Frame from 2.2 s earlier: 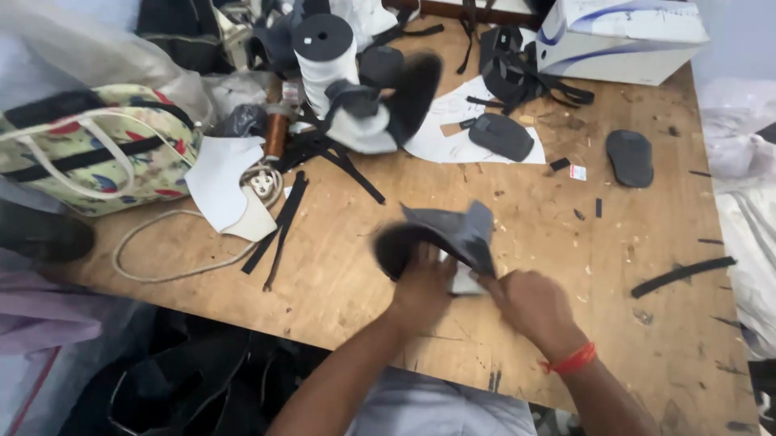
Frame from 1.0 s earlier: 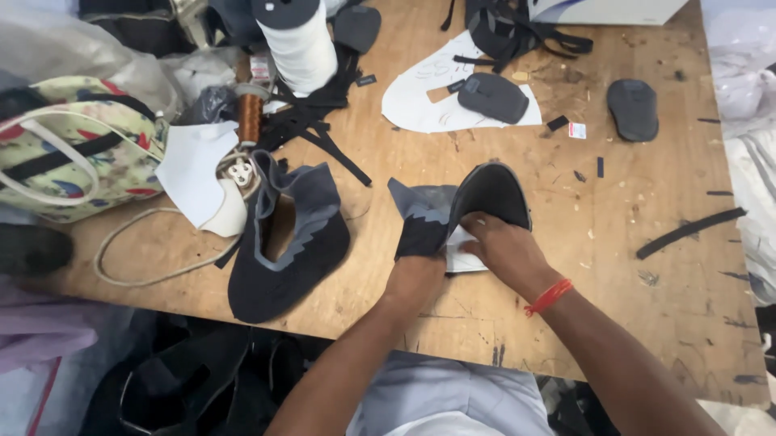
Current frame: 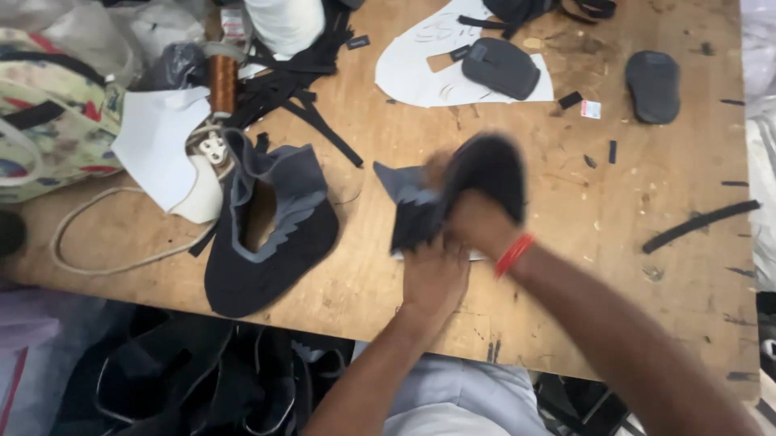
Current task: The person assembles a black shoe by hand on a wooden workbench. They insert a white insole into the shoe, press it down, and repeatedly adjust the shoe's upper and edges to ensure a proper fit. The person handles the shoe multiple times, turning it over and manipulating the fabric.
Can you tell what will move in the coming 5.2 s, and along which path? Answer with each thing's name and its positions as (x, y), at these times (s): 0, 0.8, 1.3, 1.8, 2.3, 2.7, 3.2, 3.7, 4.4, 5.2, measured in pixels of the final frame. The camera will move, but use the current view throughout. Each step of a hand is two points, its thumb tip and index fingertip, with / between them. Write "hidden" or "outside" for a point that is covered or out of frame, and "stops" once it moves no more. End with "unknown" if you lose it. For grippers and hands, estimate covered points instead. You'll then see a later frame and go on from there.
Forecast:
black and grey shoe upper: (458, 194) (473, 221) (471, 223) (502, 229) (476, 186) (446, 214) (452, 207) (467, 219) (467, 215) (490, 210)
left hand: (466, 253)/(456, 226) (467, 242)/(467, 216) (471, 263)/(474, 215) (476, 266)/(473, 263) (431, 227)/(441, 216) (444, 274)/(443, 240) (437, 247)/(448, 219) (436, 265)/(444, 238) (437, 276)/(450, 250) (486, 294)/(485, 289)
right hand: (442, 211)/(438, 186) (468, 238)/(456, 214) (471, 244)/(460, 221) (468, 267)/(466, 245) (469, 260)/(467, 223) (461, 256)/(444, 224) (465, 259)/(456, 223) (470, 262)/(463, 222) (481, 240)/(464, 227) (434, 260)/(445, 226)

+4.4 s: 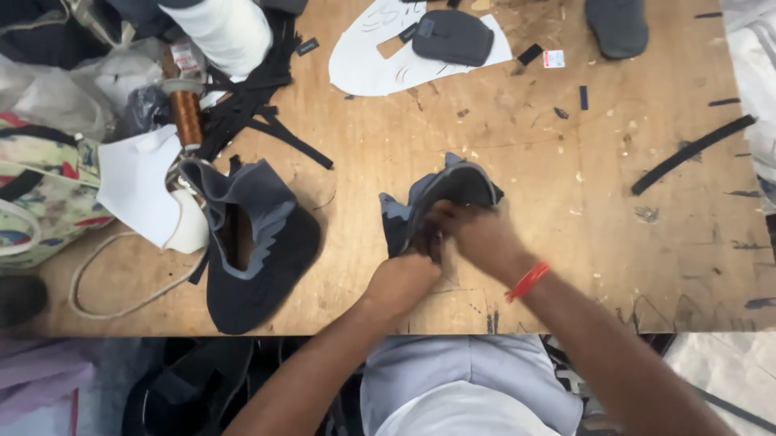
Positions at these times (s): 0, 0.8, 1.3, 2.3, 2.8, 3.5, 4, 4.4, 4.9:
black and grey shoe upper: (441, 200) (460, 190) (390, 212) (398, 214) (408, 220) (409, 209) (409, 212) (410, 237) (404, 207)
left hand: (423, 265)/(431, 237) (469, 275)/(470, 270) (391, 231)/(398, 198) (418, 208)/(423, 192) (410, 223)/(411, 205) (422, 213)/(426, 203) (410, 235)/(413, 219) (402, 258)/(400, 229) (402, 248)/(402, 219)
right hand: (459, 222)/(440, 212) (416, 250)/(421, 215) (432, 229)/(422, 207) (455, 225)/(443, 215) (445, 234)/(446, 231) (445, 237)/(433, 222) (444, 247)/(432, 226) (430, 293)/(429, 254) (426, 244)/(425, 221)

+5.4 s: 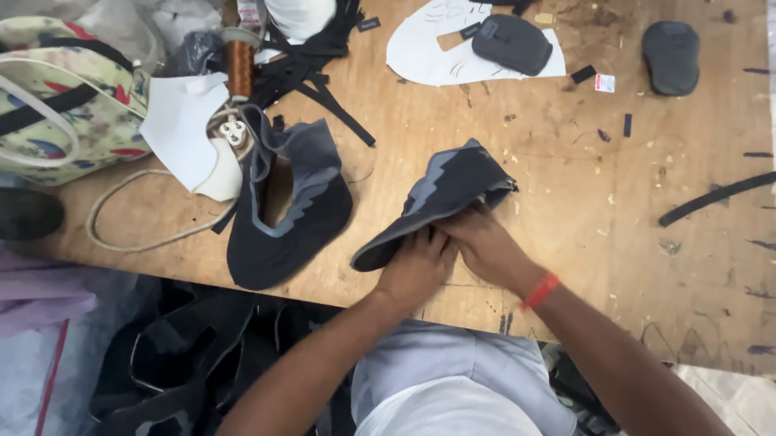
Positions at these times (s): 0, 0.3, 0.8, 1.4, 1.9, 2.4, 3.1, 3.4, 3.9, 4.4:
black and grey shoe upper: (439, 200) (423, 206) (462, 200) (489, 200) (494, 196) (487, 203) (487, 200) (502, 204) (516, 202) (438, 213)
left hand: (444, 259)/(450, 231) (461, 251)/(468, 221) (444, 231)/(446, 211) (439, 207)/(458, 176) (437, 225)/(458, 195) (455, 246)/(450, 218) (485, 282)/(474, 216) (482, 298)/(477, 234) (477, 231)/(499, 193) (412, 247)/(413, 236)
right hand: (458, 234)/(440, 217) (470, 189)/(464, 153) (456, 250)/(445, 241) (483, 211)/(469, 187) (474, 198)/(474, 175) (492, 219)/(486, 206) (496, 265)/(470, 253) (491, 220)/(485, 197) (437, 234)/(437, 204) (449, 266)/(455, 229)

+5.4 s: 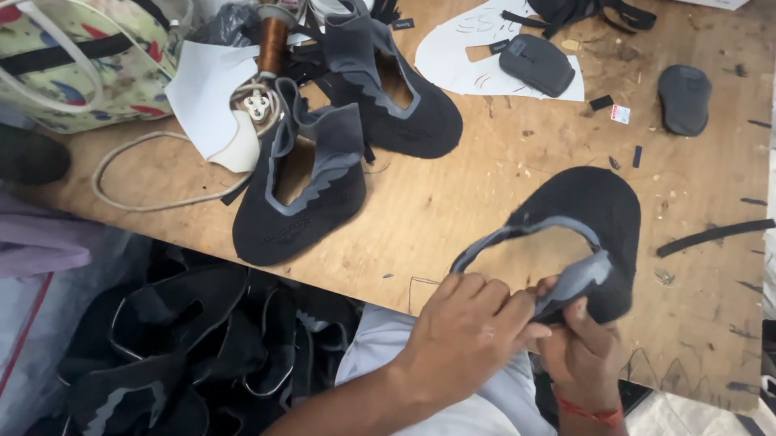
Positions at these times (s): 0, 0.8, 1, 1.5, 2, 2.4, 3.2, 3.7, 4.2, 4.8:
black and grey shoe upper: (570, 242) (645, 297) (709, 348) outside (731, 249) (545, 227) (508, 258) (505, 270) (244, 385) hidden
black and grey shoe upper: (299, 182) (299, 182) (299, 182) (299, 182) (299, 182) (299, 182) (299, 182) (299, 182) (299, 182) (399, 213)
left hand: (540, 335)/(524, 302) (587, 311)/(559, 299) (646, 327)/(598, 324) (707, 321)/(674, 307) (665, 304)/(614, 280) (544, 278)/(526, 262) (487, 276)/(496, 268) (516, 347)/(518, 322) (357, 354)/(353, 338) (423, 236)/(400, 237)
right hand: (579, 301)/(566, 276) (599, 309)/(600, 284) (655, 333)/(660, 323) (706, 315)/(714, 312) (765, 294)/(725, 264) (575, 243)/(564, 258) (585, 284)/(533, 249) (624, 268)/(566, 266) (500, 263)/(499, 281) (507, 284)/(533, 251)

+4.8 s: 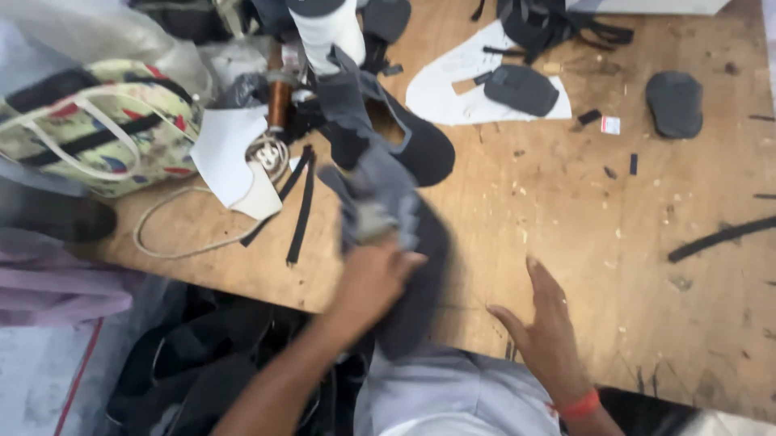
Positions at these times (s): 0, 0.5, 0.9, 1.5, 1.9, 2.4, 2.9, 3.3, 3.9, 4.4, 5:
black and grey shoe upper: (394, 242) (512, 330) (512, 303) (464, 234) (472, 226) (479, 218) (479, 228) (470, 219) (506, 194) (497, 228) (505, 221)
left hand: (418, 262)/(397, 265) (463, 264)/(458, 202) (471, 150)/(467, 119) (465, 257)/(467, 228) (453, 256)/(463, 223) (459, 246)/(467, 229) (477, 255)/(482, 219) (486, 260)/(483, 252) (484, 254)/(475, 230) (483, 241)/(482, 212) (498, 258)/(495, 221)
right hand: (502, 302)/(524, 268) (567, 329)/(547, 295) (560, 287)/(548, 252) (463, 290)/(462, 292) (491, 245)/(490, 236) (480, 245)/(482, 223) (490, 244)/(483, 219) (459, 229)/(451, 212) (486, 209)/(492, 195) (498, 255)/(493, 232) (496, 245)/(489, 224)

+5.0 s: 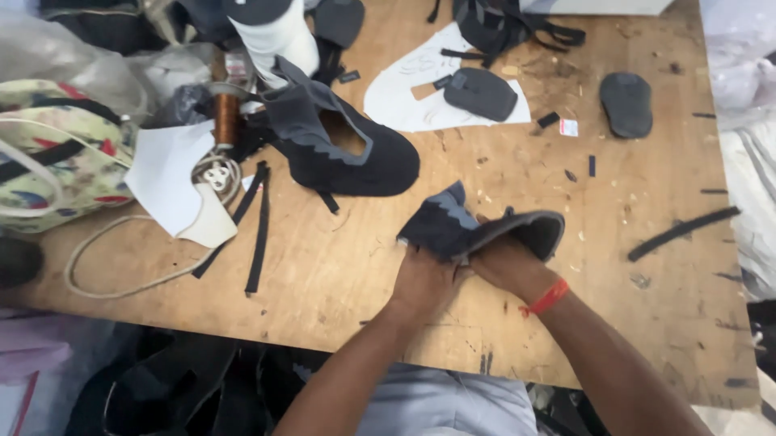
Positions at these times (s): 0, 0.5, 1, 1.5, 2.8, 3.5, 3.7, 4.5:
black and grey shoe upper: (475, 233) (436, 194) (438, 258) (450, 250) (462, 257) (481, 254) (466, 246) (388, 257)
left hand: (471, 273)/(465, 234) (438, 210)/(439, 211) (413, 315)/(423, 295) (434, 265)/(438, 243) (439, 320)/(443, 313) (487, 312)/(491, 288) (475, 289)/(477, 273) (394, 274)/(408, 238)
right hand: (468, 256)/(459, 234) (476, 274)/(457, 242) (462, 284)/(444, 258) (466, 280)/(452, 251) (466, 264)/(458, 243) (478, 271)/(460, 238) (449, 271)/(441, 238) (443, 266)/(429, 252)

